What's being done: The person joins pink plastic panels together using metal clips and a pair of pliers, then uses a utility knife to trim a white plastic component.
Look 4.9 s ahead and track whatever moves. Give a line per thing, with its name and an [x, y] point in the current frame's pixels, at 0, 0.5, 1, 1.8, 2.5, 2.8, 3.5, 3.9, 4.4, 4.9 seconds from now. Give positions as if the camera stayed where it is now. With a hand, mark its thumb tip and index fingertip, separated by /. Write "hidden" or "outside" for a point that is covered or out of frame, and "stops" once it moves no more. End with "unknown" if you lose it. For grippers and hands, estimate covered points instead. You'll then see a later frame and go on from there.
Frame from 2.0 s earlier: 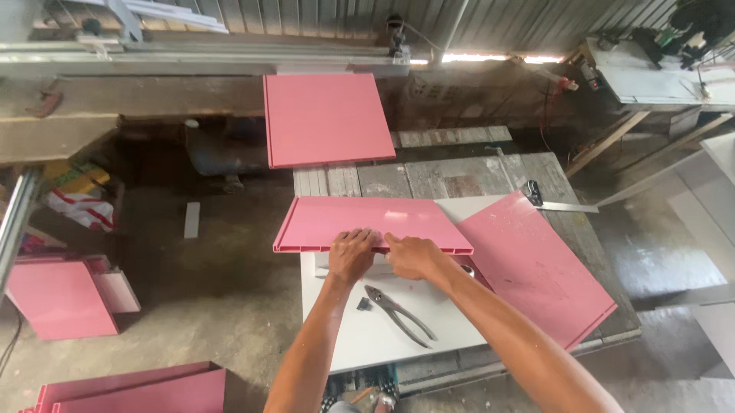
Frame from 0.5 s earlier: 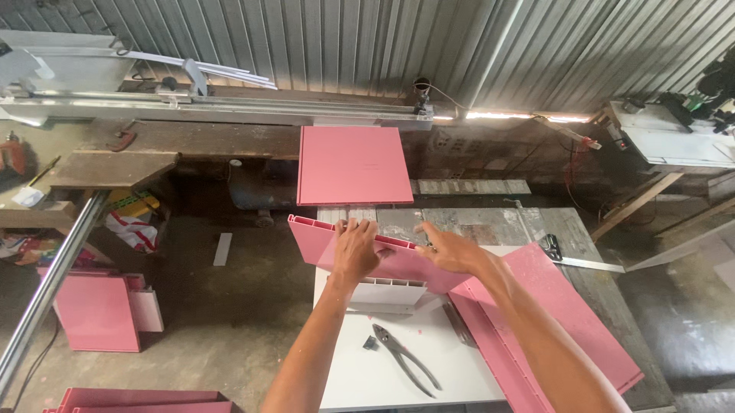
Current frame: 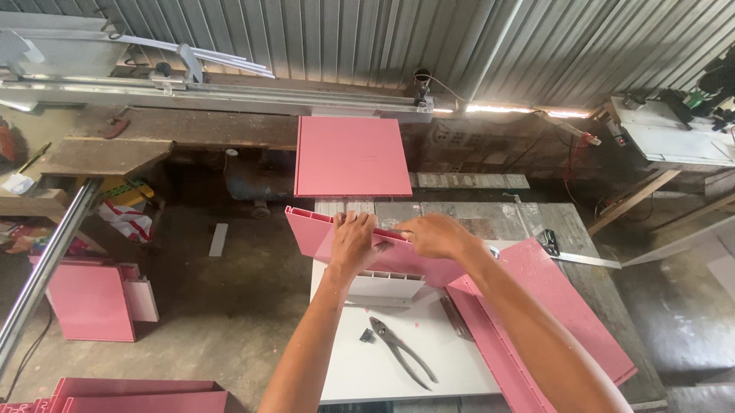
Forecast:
silver utility knife: [448, 242] [454, 239] [463, 235] [458, 241] [464, 247] [463, 250] [462, 254] [447, 256] [464, 249] [462, 249]
right hand: [407, 239]/[401, 243] [410, 236]/[404, 240] [408, 232]/[404, 238] [407, 233]/[403, 234] [411, 240]/[406, 239] [415, 243]/[407, 240] [408, 256]/[411, 260] [408, 251]/[401, 254] [410, 246]/[398, 246] [414, 243]/[403, 239]

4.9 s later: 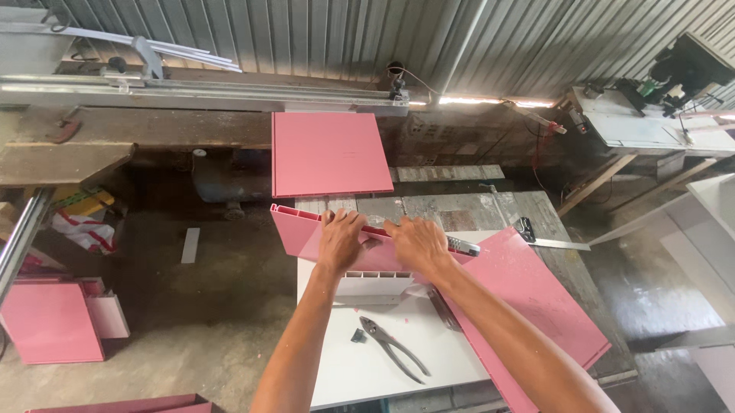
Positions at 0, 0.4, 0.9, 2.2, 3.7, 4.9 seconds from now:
pink hollow plastic panel: [373, 247] [372, 245] [371, 246] [370, 251] [353, 261] [367, 255]
silver utility knife: [451, 243] [449, 247] [447, 242] [453, 287] [440, 379] [428, 307]
left hand: [372, 244]/[365, 230] [374, 242]/[365, 227] [375, 242]/[364, 228] [372, 245]/[376, 245] [351, 258]/[353, 254] [366, 276]/[368, 270]
right hand: [404, 240]/[392, 236] [402, 237]/[393, 235] [401, 238]/[399, 245] [439, 245]/[438, 252] [437, 343]/[426, 325] [386, 297]/[386, 269]

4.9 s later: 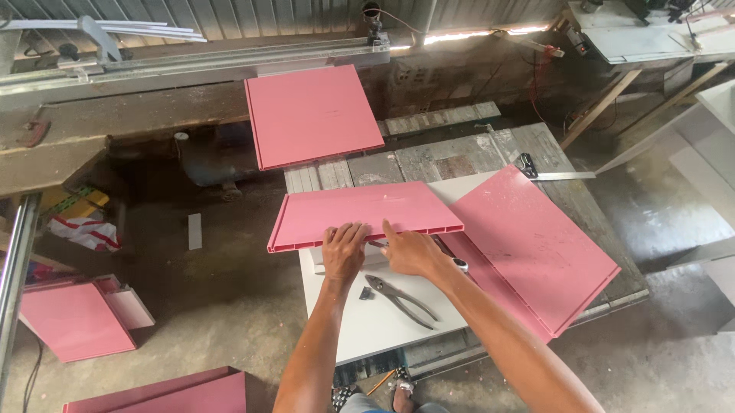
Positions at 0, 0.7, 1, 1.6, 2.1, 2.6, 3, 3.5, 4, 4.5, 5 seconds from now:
silver utility knife: [431, 256] [430, 245] [430, 244] [430, 245] [430, 241] [428, 237] [436, 248] [445, 294] [434, 286] stops
folded brown sandpaper: [447, 256] [447, 256] [447, 256] [447, 256] [447, 256] [447, 256] [447, 256] [447, 256] [447, 256] [449, 251] [423, 193]
left hand: [365, 235]/[366, 228] [366, 239]/[368, 229] [366, 240]/[368, 230] [367, 238]/[368, 229] [367, 237]/[367, 229] [367, 236]/[367, 228] [366, 235]/[368, 228] [363, 232]/[364, 225] [349, 219]/[361, 209] [370, 203]/[362, 197] [368, 207]/[362, 203]
right hand: [387, 251]/[384, 224] [382, 246]/[384, 231] [382, 246]/[384, 230] [388, 249]/[383, 232] [386, 247]/[382, 228] [387, 241]/[383, 224] [392, 249]/[382, 231] [421, 288]/[420, 265] [420, 276]/[428, 252] [451, 258]/[453, 254] [421, 202]/[421, 194]

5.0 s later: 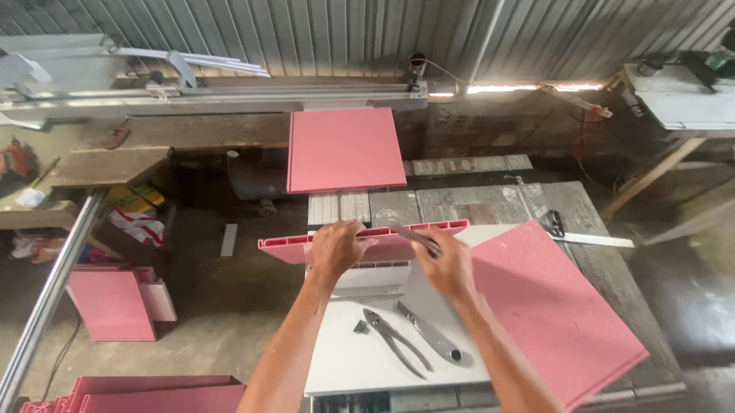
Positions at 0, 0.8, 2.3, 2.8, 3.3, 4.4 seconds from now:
folded brown sandpaper: [415, 237] [368, 242] [367, 214] [366, 214] [377, 205] [365, 205]
left hand: [367, 243]/[362, 238] [356, 250]/[355, 249] [354, 231]/[357, 229] [359, 229]/[359, 227] stops
right hand: [414, 246]/[414, 238] [367, 247]/[376, 237] [359, 223]/[375, 230] [355, 224]/[372, 223] [365, 216]/[376, 220] [353, 212]/[370, 223]

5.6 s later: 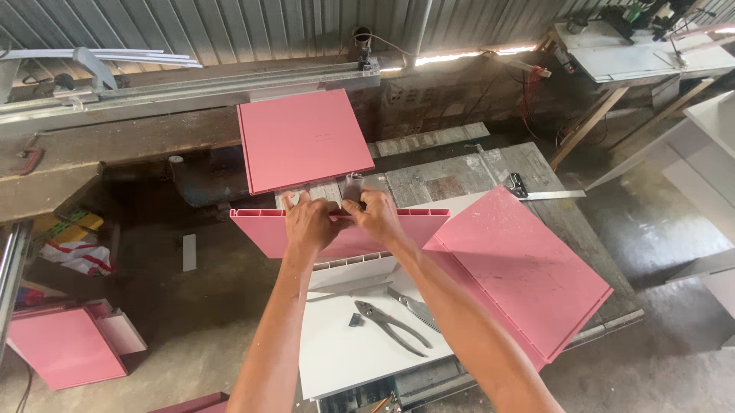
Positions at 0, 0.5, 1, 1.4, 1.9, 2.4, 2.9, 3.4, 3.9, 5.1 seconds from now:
folded brown sandpaper: [353, 189] [353, 189] [394, 178] [403, 195] [455, 214] [447, 285] [435, 291] stops
small dark metal clip: [356, 320] [356, 320] [356, 320] [356, 320] [356, 320] [356, 320] [364, 276] [374, 216] [347, 204] [349, 211]
left hand: [349, 223]/[337, 220] [346, 220]/[336, 221] [342, 209]/[344, 206] [338, 211]/[340, 218] [334, 208]/[333, 205] [335, 222]/[328, 203] [338, 221]/[332, 210] [338, 217]/[336, 208] [344, 208]/[344, 203] [340, 209]/[335, 208]
right hand: [342, 205]/[363, 218] [339, 202]/[362, 215] [377, 174]/[373, 183] [384, 192]/[384, 189] [415, 212]/[414, 212] [431, 292]/[445, 285] [351, 324]/[348, 319] [364, 222]/[364, 219] [349, 206]/[348, 201] [353, 212]/[349, 212]

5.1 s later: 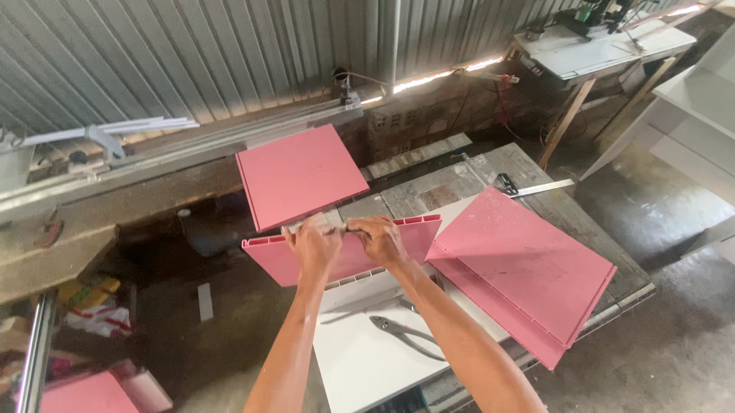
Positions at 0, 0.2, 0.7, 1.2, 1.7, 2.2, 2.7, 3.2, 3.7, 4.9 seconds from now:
pink hollow plastic panel: [345, 251] [345, 252] [344, 254] [345, 252] [345, 253] [346, 253] [346, 253] [352, 262] stops
silver utility knife: [409, 305] [409, 305] [409, 305] [409, 305] [409, 305] [409, 305] [409, 305] [409, 305] [409, 305] [404, 262]
left hand: [341, 229]/[337, 229] [342, 228]/[337, 226] [348, 228]/[338, 223] [348, 229]/[339, 222] [345, 229]/[338, 223] [343, 230]/[340, 230] [335, 227]/[334, 226] [303, 237]/[301, 235] [352, 269]/[334, 265] [353, 272]/[348, 268]
right hand: [353, 230]/[349, 231] [352, 231]/[347, 230] [353, 233]/[348, 228] [359, 233]/[348, 230] [358, 236]/[348, 226] [361, 237]/[347, 229] [405, 244]/[391, 223] [414, 256]/[403, 238] [415, 243]/[407, 226] [399, 271]/[393, 262]

